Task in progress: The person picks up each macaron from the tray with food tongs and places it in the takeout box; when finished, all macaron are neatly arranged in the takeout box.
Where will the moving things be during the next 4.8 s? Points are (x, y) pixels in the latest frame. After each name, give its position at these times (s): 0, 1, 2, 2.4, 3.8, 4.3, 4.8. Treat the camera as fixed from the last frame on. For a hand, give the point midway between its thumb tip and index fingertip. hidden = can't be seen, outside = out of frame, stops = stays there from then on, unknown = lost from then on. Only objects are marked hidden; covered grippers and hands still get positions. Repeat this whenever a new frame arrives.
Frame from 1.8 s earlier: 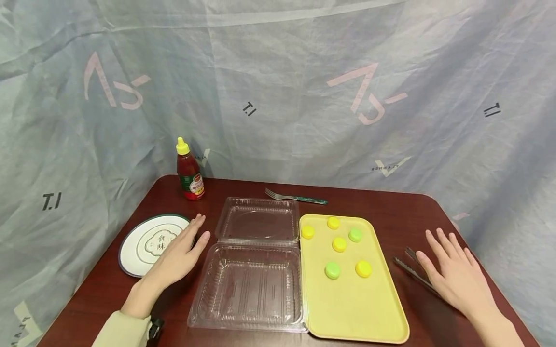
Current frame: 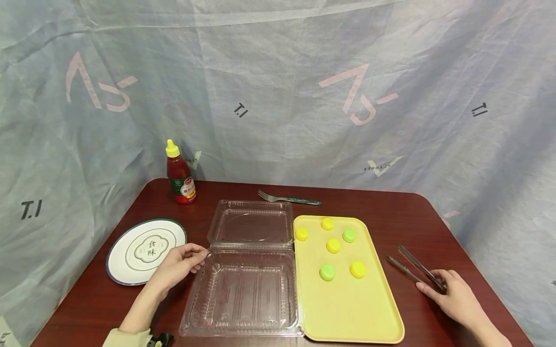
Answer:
metal food tongs: (420, 270) (417, 263) (393, 240) (380, 240) (373, 240) stops
right hand: (428, 279) (425, 269) (401, 248) (388, 247) (379, 247) (379, 246) (380, 243)

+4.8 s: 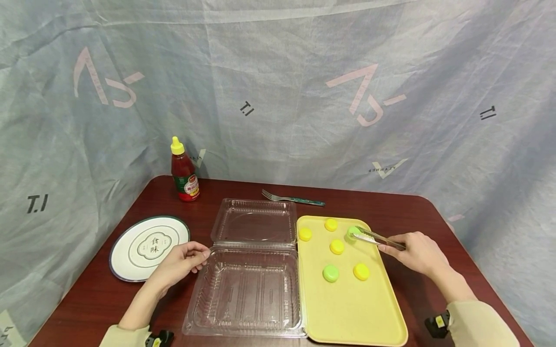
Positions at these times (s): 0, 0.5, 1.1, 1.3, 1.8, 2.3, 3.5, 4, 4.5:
metal food tongs: (381, 240) (372, 234) (350, 227) (339, 229) (317, 234) (295, 244) (263, 265) (258, 269) (256, 271)
green macaron: (354, 233) (346, 227) (323, 224) (312, 226) (290, 234) (269, 245) (238, 270) (234, 275) (231, 277)
right hand: (384, 245) (377, 239) (357, 234) (347, 236) (325, 241) (305, 250) (274, 265) (268, 270) (265, 272)

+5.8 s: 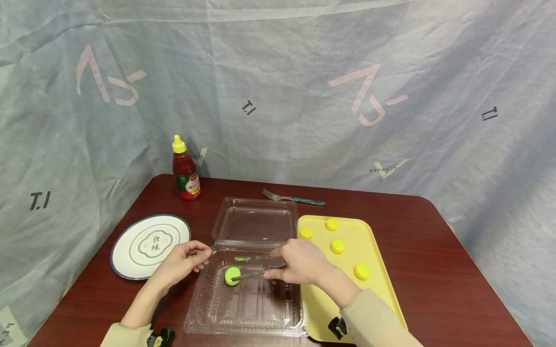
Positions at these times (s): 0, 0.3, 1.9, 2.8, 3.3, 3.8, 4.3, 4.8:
metal food tongs: (259, 267) (266, 261) (362, 253) (390, 275) stops
right hand: (270, 267) (279, 262) (372, 266) (401, 288) stops

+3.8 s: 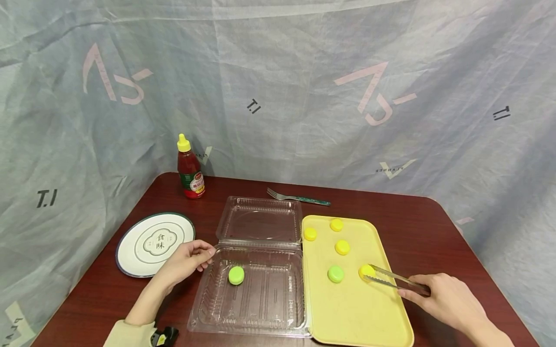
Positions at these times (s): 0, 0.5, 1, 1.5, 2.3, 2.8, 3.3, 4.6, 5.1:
metal food tongs: (398, 280) (398, 280) (397, 278) (390, 269) (365, 254) (344, 249) (322, 251) (268, 283) (260, 291)
yellow macaron: (367, 273) (367, 273) (366, 271) (360, 262) (335, 249) (315, 246) (294, 251) (242, 289) (234, 299)
right hand: (406, 293) (408, 295) (407, 292) (399, 283) (377, 266) (353, 257) (333, 259) (286, 288) (279, 296)

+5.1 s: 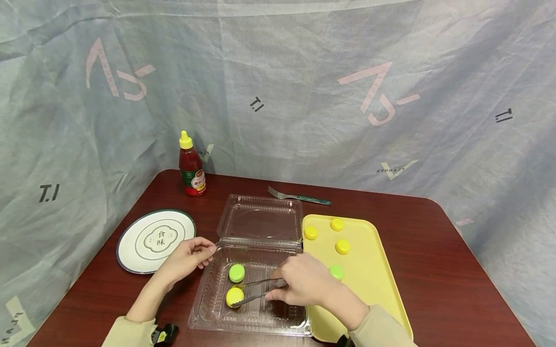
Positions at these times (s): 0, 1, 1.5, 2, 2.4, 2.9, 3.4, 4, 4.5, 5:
metal food tongs: (261, 289) (258, 292) (259, 291) (267, 277) (289, 263) (326, 254) (345, 257) (356, 263) (360, 269) (363, 273)
right hand: (279, 294) (274, 298) (272, 296) (279, 279) (297, 266) (332, 261) (351, 264) (361, 270) (367, 277) (373, 282)

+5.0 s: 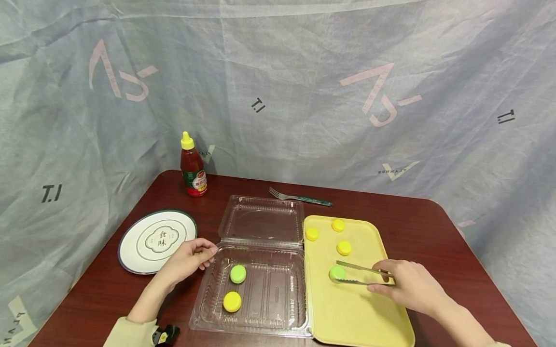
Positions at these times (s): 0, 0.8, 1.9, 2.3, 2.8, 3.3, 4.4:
metal food tongs: (365, 275) (367, 275) (364, 259) (353, 253) (330, 251) (309, 256) (288, 268)
green macaron: (337, 275) (337, 274) (335, 259) (323, 253) (301, 253) (282, 260) (263, 274)
right hand: (374, 283) (380, 284) (376, 270) (364, 263) (342, 258) (323, 263) (302, 273)

